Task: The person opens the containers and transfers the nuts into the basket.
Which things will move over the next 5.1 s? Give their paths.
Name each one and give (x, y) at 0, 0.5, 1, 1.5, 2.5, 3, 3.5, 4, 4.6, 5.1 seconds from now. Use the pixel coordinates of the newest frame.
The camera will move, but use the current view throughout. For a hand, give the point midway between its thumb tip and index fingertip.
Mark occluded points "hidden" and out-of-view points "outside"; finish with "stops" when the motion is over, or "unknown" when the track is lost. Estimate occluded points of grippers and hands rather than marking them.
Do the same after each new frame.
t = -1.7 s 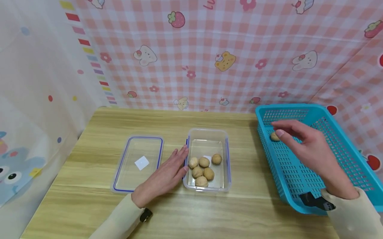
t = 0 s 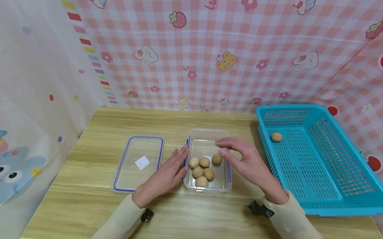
brown walnut: (205, 162) (205, 162) (205, 162) (205, 162) (203, 162) (204, 161) (205, 158) (207, 154) (213, 155) (221, 158)
right hand: (216, 148) (203, 149) (198, 154) (197, 155) (198, 158) (199, 159) (200, 156) (202, 152) (208, 155) (214, 159)

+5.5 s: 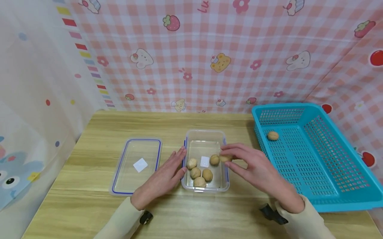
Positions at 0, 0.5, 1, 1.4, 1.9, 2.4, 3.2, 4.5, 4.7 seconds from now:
brown walnut: (226, 157) (246, 150) (272, 140) (284, 134) (293, 128) (292, 126) (288, 131) (285, 139) (285, 139)
right hand: (221, 159) (241, 153) (265, 143) (276, 135) (283, 128) (283, 124) (279, 129) (275, 136) (276, 136)

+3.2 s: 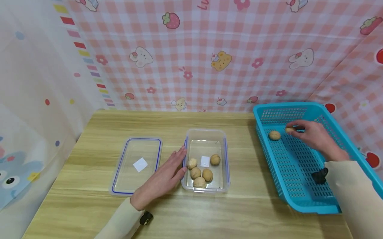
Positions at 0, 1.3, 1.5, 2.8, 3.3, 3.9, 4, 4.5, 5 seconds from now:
brown walnut: (290, 131) (287, 139) stops
right hand: (281, 128) (277, 135) (277, 135) (288, 121) (283, 124) (267, 129) (263, 130) (241, 136) (220, 144)

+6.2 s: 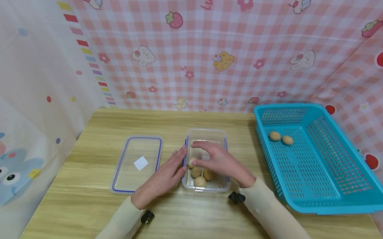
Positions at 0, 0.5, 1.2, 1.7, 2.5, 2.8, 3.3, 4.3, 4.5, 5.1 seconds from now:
pale walnut: (192, 163) (192, 163) (192, 162) (192, 163) (193, 161) (196, 160) (199, 158) (208, 156) (212, 154) (226, 149)
right hand: (191, 152) (188, 156) (188, 158) (188, 160) (189, 159) (192, 157) (195, 157) (205, 154) (208, 154) (222, 150)

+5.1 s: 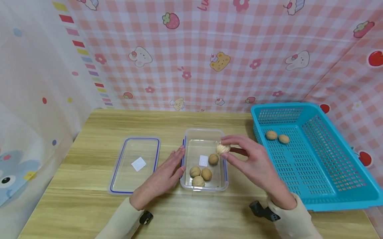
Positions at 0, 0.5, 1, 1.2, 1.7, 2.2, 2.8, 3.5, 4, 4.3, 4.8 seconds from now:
pale walnut: (223, 149) (244, 141) (261, 132) (265, 129) (276, 126) (288, 124) (295, 126) (299, 132) (299, 137) (298, 139) (295, 142)
right hand: (220, 149) (240, 142) (257, 134) (261, 131) (272, 127) (280, 123) (285, 124) (291, 129) (290, 134) (289, 136) (286, 139)

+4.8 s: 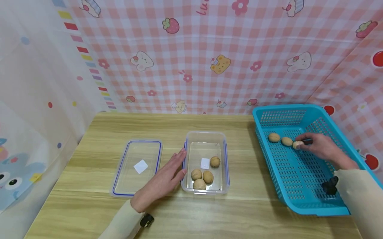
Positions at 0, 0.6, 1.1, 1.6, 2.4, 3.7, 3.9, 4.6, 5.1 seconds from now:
right hand: (289, 142) (289, 142) (291, 141) (297, 134) (296, 130) (266, 153) (258, 156) (232, 158) (215, 160)

